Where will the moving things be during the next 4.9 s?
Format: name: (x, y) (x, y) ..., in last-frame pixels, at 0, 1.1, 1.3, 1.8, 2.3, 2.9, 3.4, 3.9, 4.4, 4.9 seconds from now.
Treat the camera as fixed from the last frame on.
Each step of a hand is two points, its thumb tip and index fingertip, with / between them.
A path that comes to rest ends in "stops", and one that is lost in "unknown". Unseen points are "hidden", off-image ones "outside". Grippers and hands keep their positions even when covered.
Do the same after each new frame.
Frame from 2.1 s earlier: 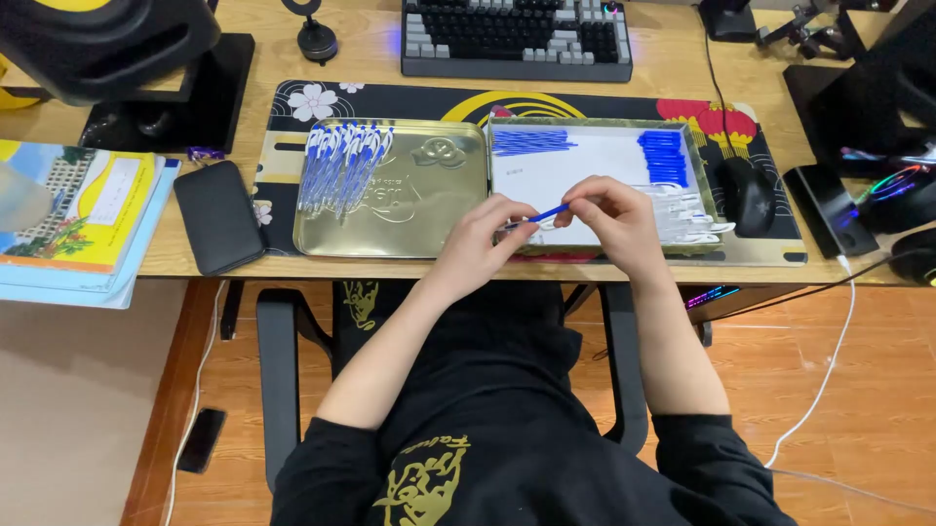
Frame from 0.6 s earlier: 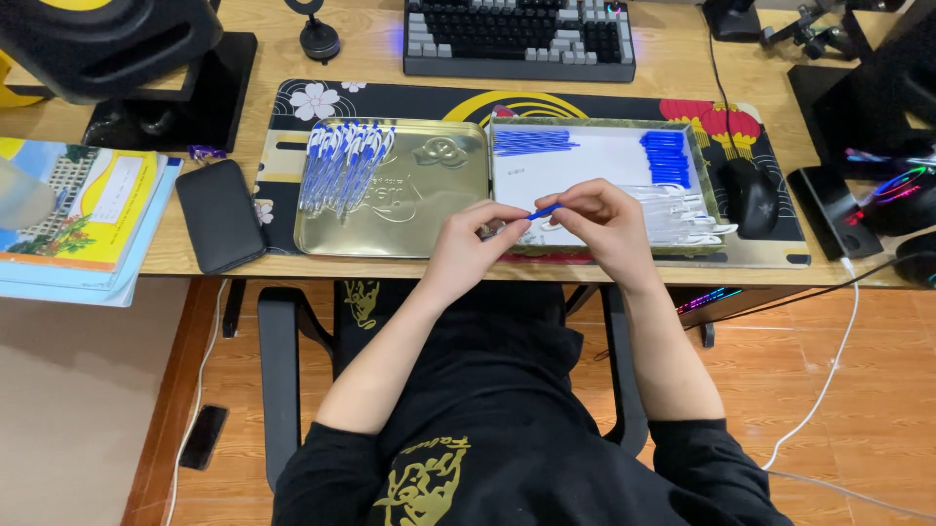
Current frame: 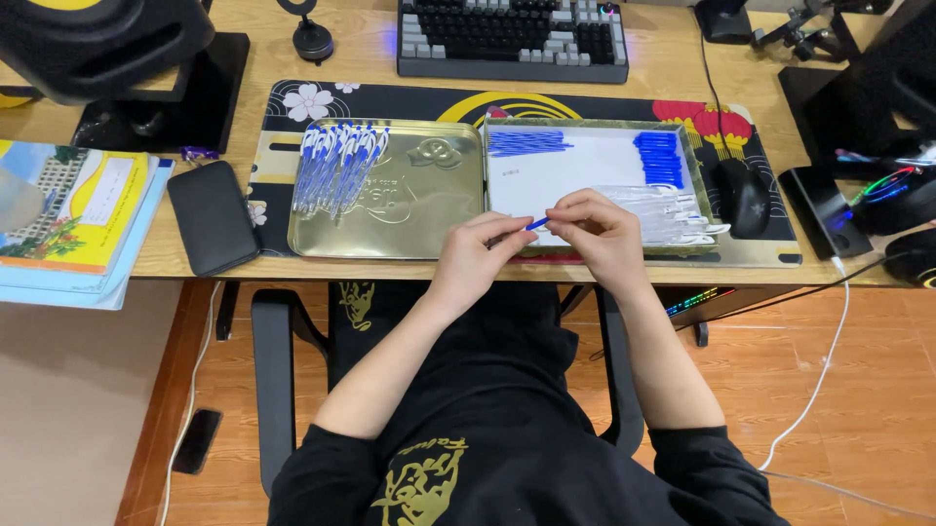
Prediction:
clear pen with white clip: (509, 234) (457, 222) (457, 216) (448, 234) (448, 236) (450, 240) (443, 230) (368, 158) (346, 163) hidden
left hand: (532, 235)/(536, 219) (446, 196)/(431, 152) (438, 197)/(427, 163) (429, 209)/(414, 183) (430, 210)/(404, 173) (430, 210)/(405, 173) (418, 201)/(409, 181) (377, 120)/(370, 107) (352, 129)/(344, 115) (399, 140)/(402, 135)
right hand: (547, 225)/(548, 217) (731, 184)/(742, 169) (727, 184)/(758, 158) (728, 191)/(751, 162) (726, 190)/(750, 163) (726, 190)/(748, 163) (727, 189)/(748, 163) (725, 189)/(746, 162) (722, 192)/(741, 165) (746, 170)/(772, 145)

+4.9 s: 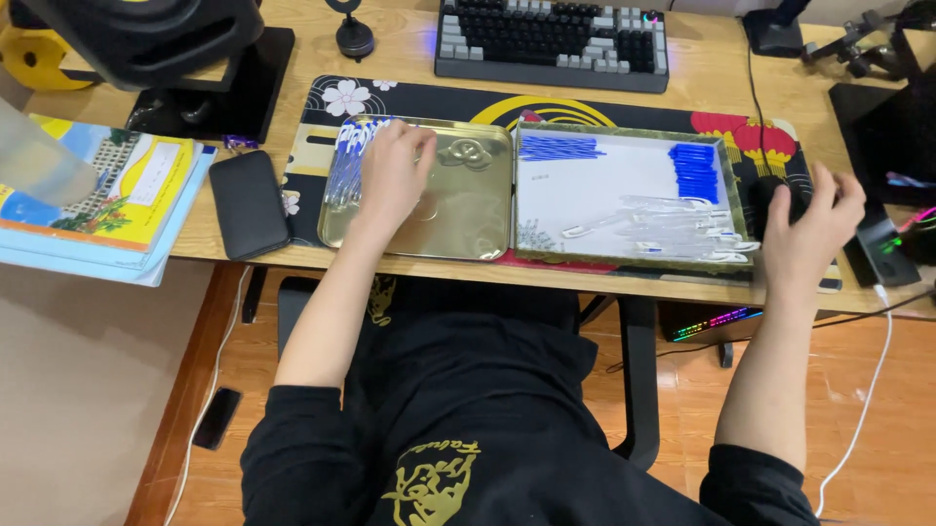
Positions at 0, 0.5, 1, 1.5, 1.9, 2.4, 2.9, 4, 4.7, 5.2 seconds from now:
clear pen with white clip: (605, 221) (605, 221) (605, 221) (605, 221) (605, 221) (604, 221) (544, 200) (478, 245) stops
left hand: (431, 140)/(434, 135) (486, 182)/(491, 183) (495, 192)/(500, 194) (504, 198)/(511, 196) (521, 206)/(526, 207) (539, 214)/(544, 213) (557, 210)/(561, 176) (499, 247)/(501, 226) stops
right hand: (786, 189)/(816, 166) (689, 230)/(685, 230) (696, 222)/(688, 223) (697, 221)/(694, 228) (697, 223)/(691, 219) (621, 216)/(615, 208) (561, 213)/(547, 206) (520, 227)/(516, 221) (515, 241)/(515, 234) (535, 176)/(531, 169)

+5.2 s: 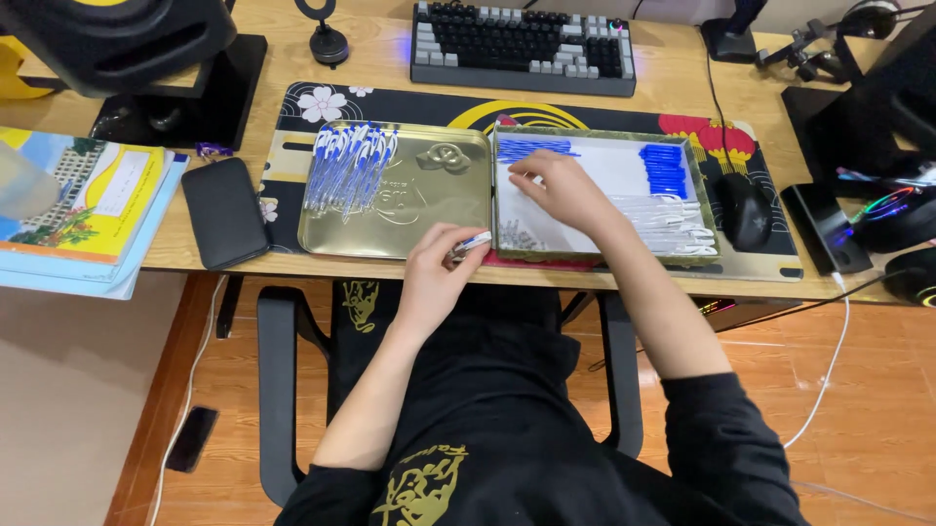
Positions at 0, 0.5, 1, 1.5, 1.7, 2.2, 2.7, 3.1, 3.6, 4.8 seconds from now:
clear pen with white clip: (469, 244) (460, 239) (453, 239) (475, 210) (485, 214) (503, 214) (499, 215) (500, 211) (500, 216) (509, 252)
thin blue ink refill: hidden hidden hidden (569, 184) (572, 177) (573, 170) (569, 173) (528, 196) hidden hidden
left hand: (485, 249)/(486, 233) (476, 245)/(477, 228) (473, 243)/(471, 225) (489, 215)/(495, 195) (502, 218)/(514, 194) (518, 221)/(530, 197) (515, 222)/(528, 200) (511, 220)/(525, 197) (512, 223)/(519, 205) (539, 248)/(544, 238)
right hand: (515, 177)/(511, 171) (534, 153)/(536, 154) (540, 156)/(546, 145) (567, 177)/(551, 160) (562, 185)/(554, 177) (561, 180)/(559, 168) (553, 180)/(555, 174) (546, 201)/(537, 185) (645, 177)/(651, 172) (580, 217)/(576, 217)

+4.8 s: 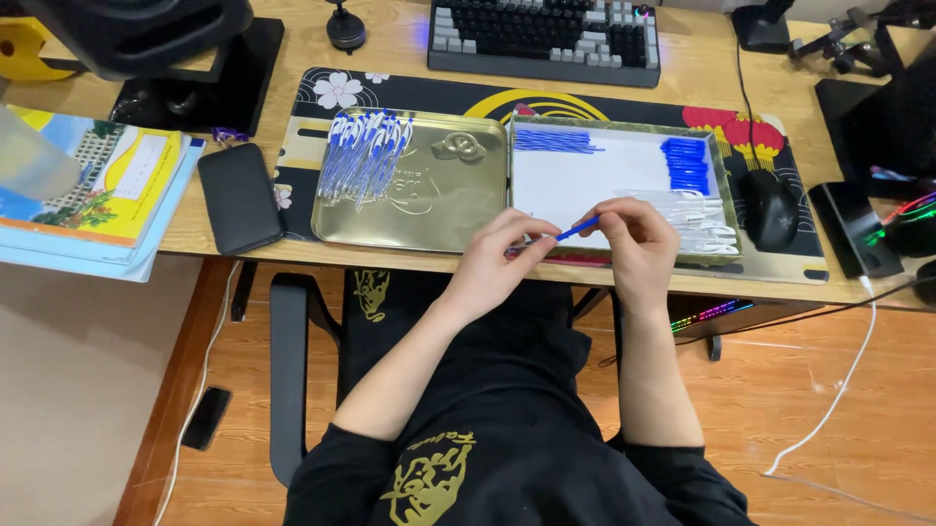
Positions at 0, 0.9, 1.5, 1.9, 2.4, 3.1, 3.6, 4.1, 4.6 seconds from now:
clear pen with white clip: (524, 244) (522, 248) (524, 245) (527, 248) (531, 249) (528, 249) (531, 250) (534, 228) (521, 213)
blue pen plunger: (578, 228) (574, 234) (566, 234) (567, 238) (571, 239) (567, 240) (556, 244) hidden hidden
left hand: (554, 241)/(560, 231) (557, 247)/(560, 233) (553, 246)/(557, 230) (553, 251)/(556, 234) (556, 249)/(557, 236) (552, 249)/(555, 237) (556, 251)/(555, 227) (535, 237)/(537, 216) (525, 220)/(523, 205)
right hand: (598, 210)/(594, 210) (593, 229)/(594, 213) (580, 233)/(577, 226) (578, 237)/(578, 227) (580, 240)/(580, 229) (578, 240)/(579, 227) (561, 247)/(558, 237) (568, 231)/(565, 225) (565, 234)/(556, 203)

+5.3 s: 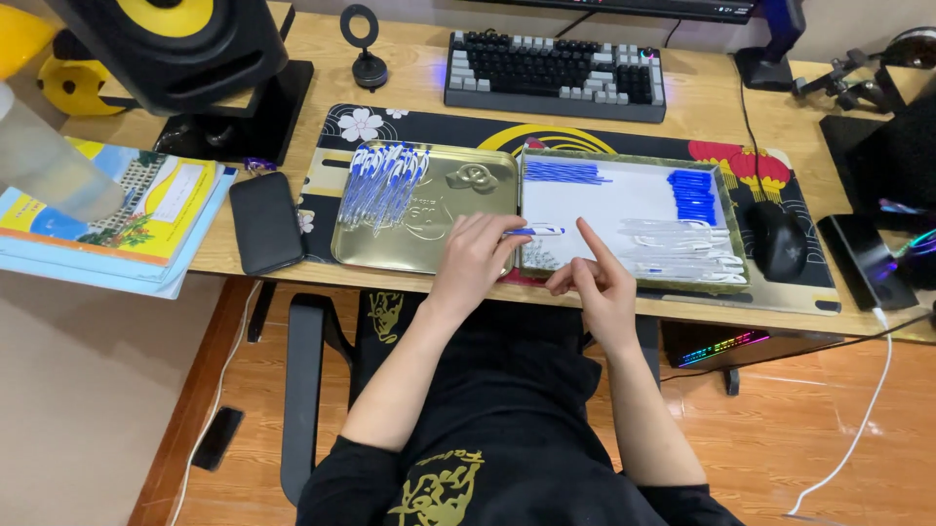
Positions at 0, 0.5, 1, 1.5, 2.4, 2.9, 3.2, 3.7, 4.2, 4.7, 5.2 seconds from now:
clear pen with white clip: (524, 231) (519, 231) (360, 182) hidden hidden hidden hidden hidden hidden hidden hidden
clear pen with white clip: hidden hidden hidden hidden hidden hidden hidden hidden hidden (630, 173) (498, 196)
left hand: (531, 238)/(528, 224) (520, 235)/(518, 221) (357, 169)/(351, 156) (412, 185)/(395, 169) (449, 198)/(428, 176) (467, 189)/(430, 157) (434, 181)/(390, 157) (424, 171)/(388, 145) (412, 165)/(380, 142) (493, 180)/(487, 148) (483, 234)/(482, 208)
right hand: (577, 261)/(578, 220) (569, 263)/(558, 232) (613, 246)/(602, 223) (600, 249)/(584, 235) (602, 252)/(586, 240) (601, 254)/(583, 240) (603, 253)/(585, 242) (629, 227)/(617, 225) (663, 222)/(658, 221) (637, 181)/(629, 160) (546, 240)/(536, 234)

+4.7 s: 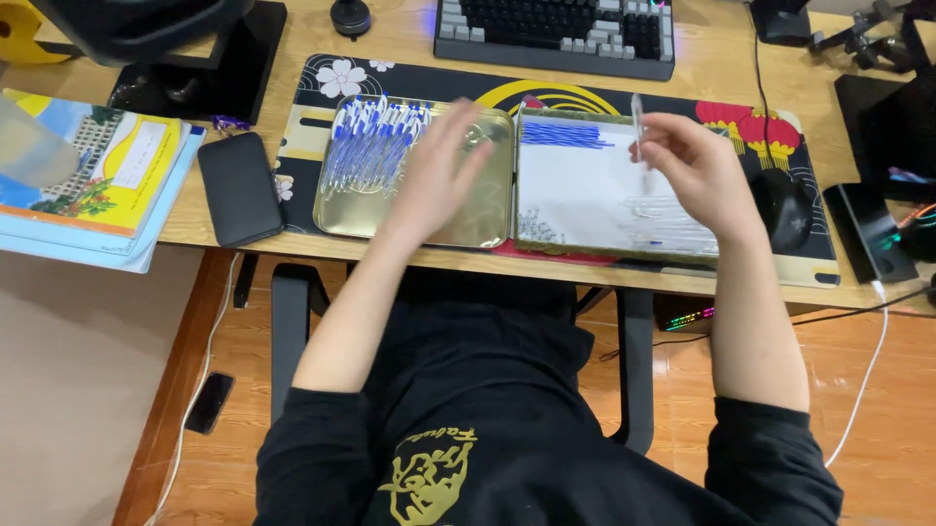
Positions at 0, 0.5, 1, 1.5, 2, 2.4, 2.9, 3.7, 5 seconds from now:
clear pen with white clip: (639, 139) (494, 164) (443, 200) (493, 219) (516, 243) (517, 239) (512, 239) (497, 221) (538, 195)
left hand: (488, 145)/(482, 109) (477, 207)/(476, 178) (437, 206)/(433, 192) (504, 224)/(508, 213) (529, 249)/(532, 241) (518, 250)/(529, 227) (523, 247)/(528, 220) (509, 230)/(504, 218) (546, 206)/(547, 191)
right hand: (646, 148)/(638, 124) (544, 211)/(534, 204) (547, 211)/(544, 204) (549, 218)/(543, 209) (543, 238)/(538, 232) (543, 235)/(540, 228) (536, 234)/(531, 228) (568, 142)/(569, 141) (642, 158)/(649, 141)

